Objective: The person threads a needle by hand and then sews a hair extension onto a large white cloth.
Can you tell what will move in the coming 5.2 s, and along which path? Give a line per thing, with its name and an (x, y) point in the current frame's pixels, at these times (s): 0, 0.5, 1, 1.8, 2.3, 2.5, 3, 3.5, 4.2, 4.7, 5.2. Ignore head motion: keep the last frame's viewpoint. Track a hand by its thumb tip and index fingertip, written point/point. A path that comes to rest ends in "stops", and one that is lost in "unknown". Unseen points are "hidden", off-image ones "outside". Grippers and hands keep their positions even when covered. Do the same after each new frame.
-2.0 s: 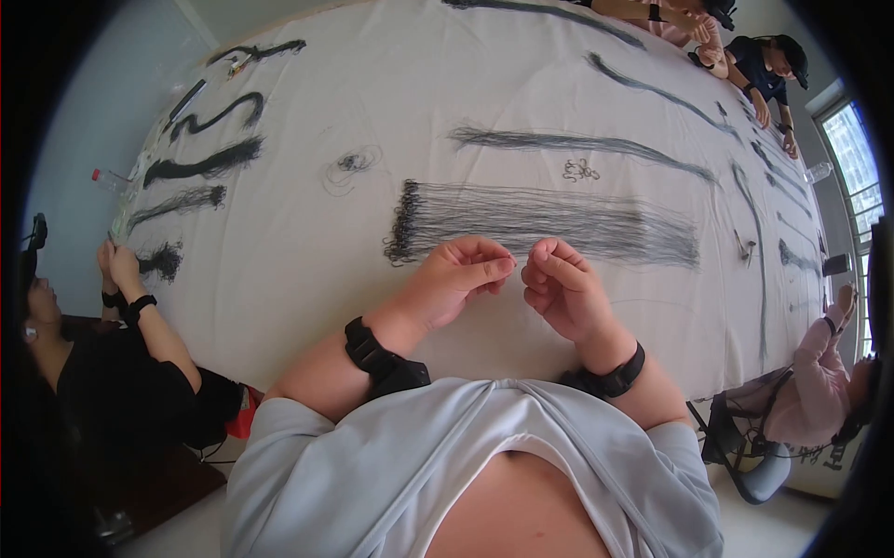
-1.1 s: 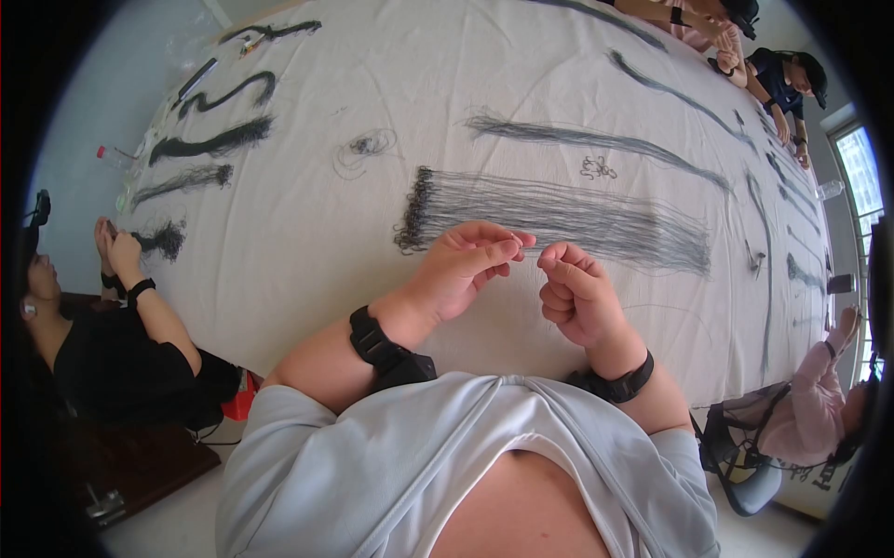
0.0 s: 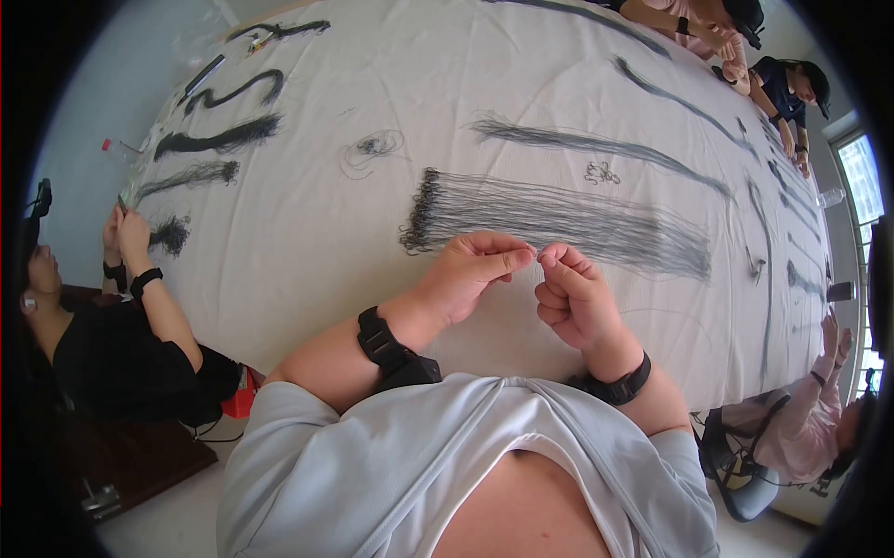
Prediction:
small metal hook needle: (535, 254) (534, 256) (533, 256) (529, 262) (537, 291) (537, 291) (541, 291) (541, 298) (539, 290) (537, 289) (540, 295)
single thin dark thread: (539, 257) (537, 262) (537, 266) (535, 271) (540, 290) stops
left hand: (520, 255)/(526, 248) (526, 260)/(528, 252) (527, 257)/(527, 257) (522, 258)/(522, 258) (536, 295)/(538, 288) (534, 292)/(537, 289) (534, 294)/(535, 293) stops
right hand: (553, 257)/(552, 262) (545, 264)/(544, 268) (539, 271)/(536, 273) (541, 278)/(537, 272) (541, 292)/(542, 279) (544, 287)/(544, 280) (546, 287)/(545, 281) stops

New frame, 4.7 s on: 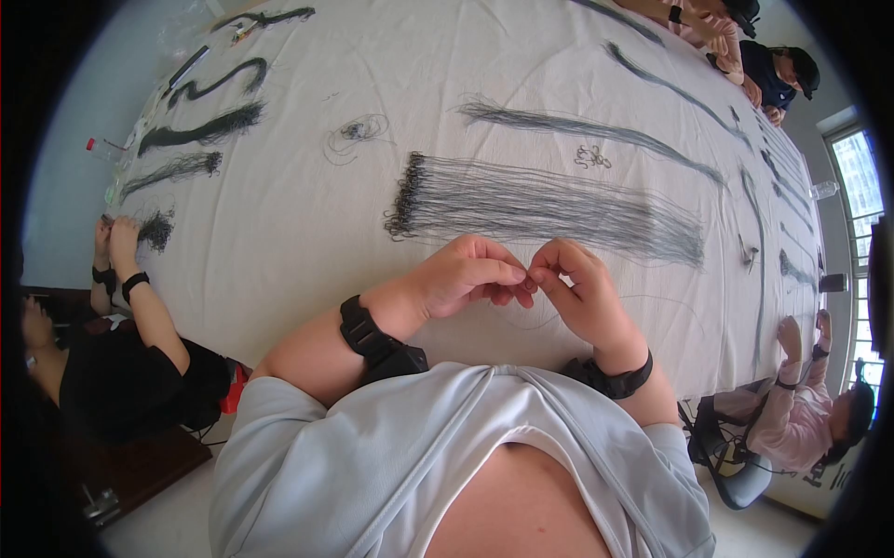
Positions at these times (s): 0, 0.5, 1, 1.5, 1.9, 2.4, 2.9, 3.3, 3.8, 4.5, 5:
right hand: (536, 275)/(538, 271) (539, 271)/(542, 270) (539, 271)/(541, 266) (538, 274)/(541, 269) (538, 276)/(541, 270) (536, 276)/(537, 272) (545, 265)/(546, 258) (546, 264)/(541, 246) (538, 277)/(534, 266) (532, 276)/(531, 273) (532, 278)/(531, 274)

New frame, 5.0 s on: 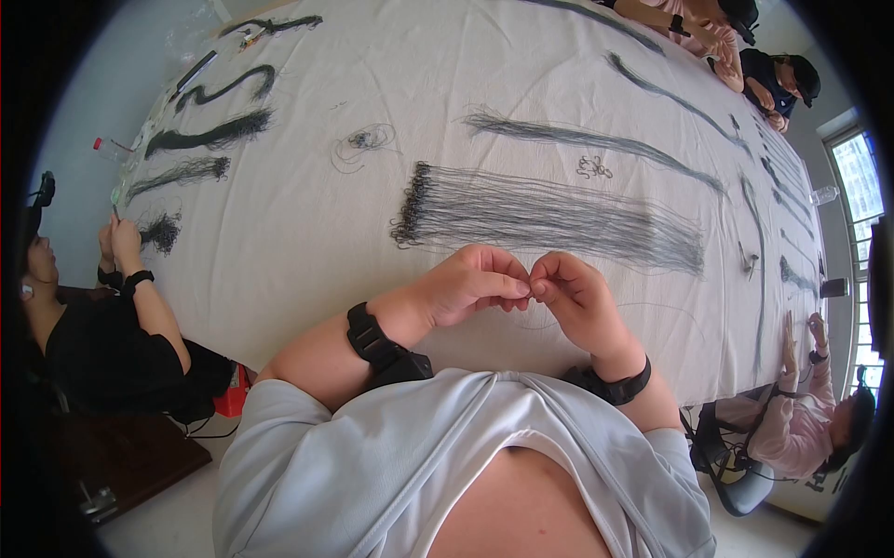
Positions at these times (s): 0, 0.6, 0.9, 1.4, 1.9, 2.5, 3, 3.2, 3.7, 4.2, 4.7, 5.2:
small metal hook needle: (529, 289) (531, 285) (529, 280) (499, 225) (487, 216) (493, 222) (509, 239) (509, 234) (510, 232) (511, 234) (509, 231) (530, 276)
single thin dark thread: (534, 287) (535, 282) (544, 273) (523, 278) (592, 344) (609, 434) (649, 336) (569, 257) (532, 258) (527, 263) (522, 267) (518, 338)
left hand: (521, 286)/(529, 288) (522, 286)/(526, 287) (521, 282)/(525, 283) (492, 227)/(500, 230) (482, 217)/(483, 229) (490, 221)/(487, 236) (502, 237)/(501, 246) (502, 235)/(503, 242) (503, 234)/(508, 234) (503, 236)/(509, 234) (505, 236)/(513, 234) (521, 277)/(525, 275)
right hand: (535, 286)/(534, 281) (540, 280)/(539, 274) (558, 261)/(556, 255) (537, 307)/(543, 280) (676, 450)/(671, 441) outside (791, 438)/(782, 432) (644, 289)/(631, 281) (558, 260)/(549, 268) (548, 269)/(541, 275) (544, 274)/(535, 281) (540, 277)/(531, 285)

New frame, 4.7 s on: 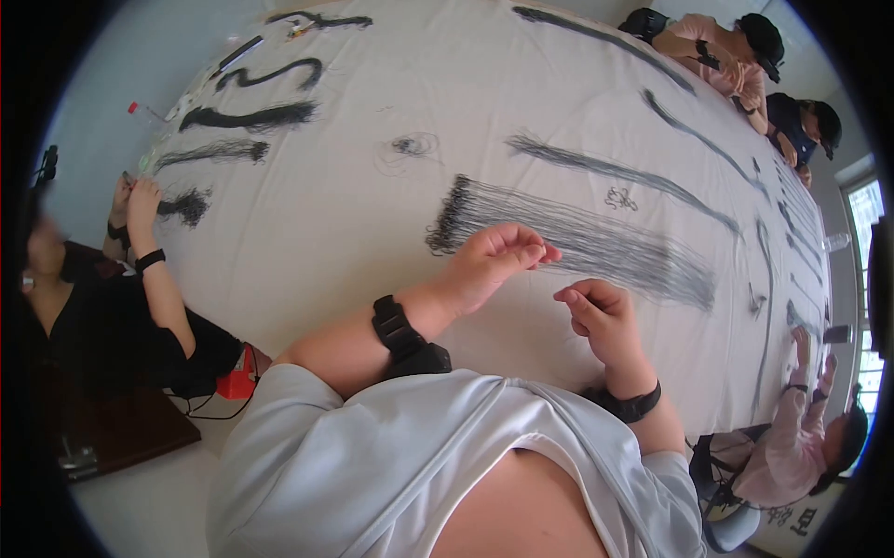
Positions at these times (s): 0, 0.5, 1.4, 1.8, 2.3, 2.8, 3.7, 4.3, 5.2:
small metal hook needle: (543, 250) (558, 294) (554, 278) (554, 275) (555, 272) (553, 277) stops
single thin dark thread: (550, 285) (539, 351) (537, 347) (535, 346) (539, 334) (542, 343) (531, 354) (532, 350) (565, 330)
left hand: (539, 254)/(546, 253) (550, 294)/(554, 292) (546, 283)/(552, 279) (545, 279)/(551, 277) (547, 276)/(549, 273) (547, 279)/(550, 275) (545, 289)/(543, 283) unknown
right hand: (570, 293)/(560, 300) (566, 297)/(556, 303) (575, 286)/(571, 293) (569, 289)/(566, 296) (568, 290)/(564, 296) (572, 290)/(567, 295) (569, 287)/(567, 290) (568, 289)/(568, 290) (609, 266)/(610, 269)

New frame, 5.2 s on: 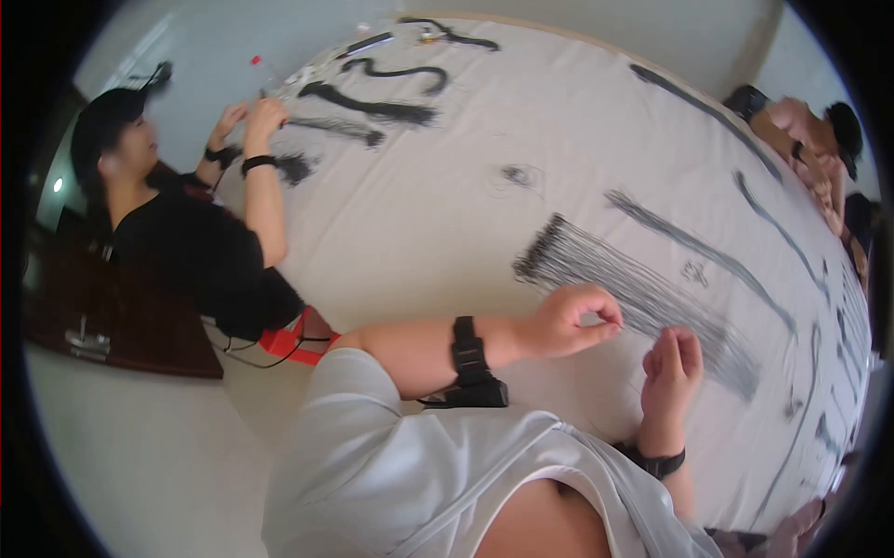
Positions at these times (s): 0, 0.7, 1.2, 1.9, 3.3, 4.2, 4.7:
small metal hook needle: (620, 329) (616, 315) (631, 330) (530, 335) (488, 404) (531, 337) (656, 348)
single thin dark thread: (615, 379) (616, 365) (647, 404) (601, 428) (582, 461) (622, 428) (681, 420)
left hand: (613, 330)/(614, 325) (610, 316)/(613, 312) (618, 329)/(625, 322) (516, 337)/(526, 332) (475, 406)/(485, 403) (526, 340)/(527, 335) (645, 348)/(648, 344)
right hand: (670, 331)/(670, 334) (656, 327)/(659, 328) (713, 395)/(710, 393) (684, 455)/(681, 452) (644, 523)/(643, 520) (702, 473)/(701, 473) (740, 431)/(736, 432)

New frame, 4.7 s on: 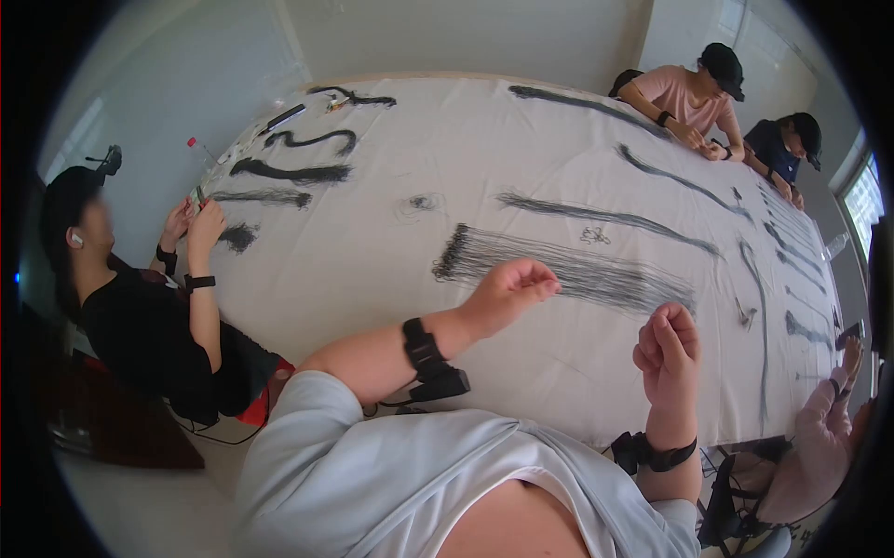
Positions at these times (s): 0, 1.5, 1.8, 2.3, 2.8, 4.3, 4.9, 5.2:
small metal hook needle: (559, 286) (528, 245) (553, 275) (558, 298) (554, 280) (562, 305) stops
single thin dark thread: (603, 332) (558, 297) (553, 336) (557, 340) (542, 330) (548, 342) (548, 342) (564, 312)
left hand: (548, 288)/(551, 286) (522, 247)/(523, 252) (547, 278)/(551, 276) (546, 301)/(551, 294) (546, 282)/(552, 281) (555, 308)/(559, 307) (555, 308)/(560, 309) (555, 312)/(559, 314)
right hand: (663, 318)/(660, 321) (605, 275)/(603, 279) (586, 292)/(590, 289) (585, 299)/(589, 292) (567, 307)/(570, 300) (571, 309)/(572, 301) (572, 310)/(572, 299) (567, 315)/(566, 306)

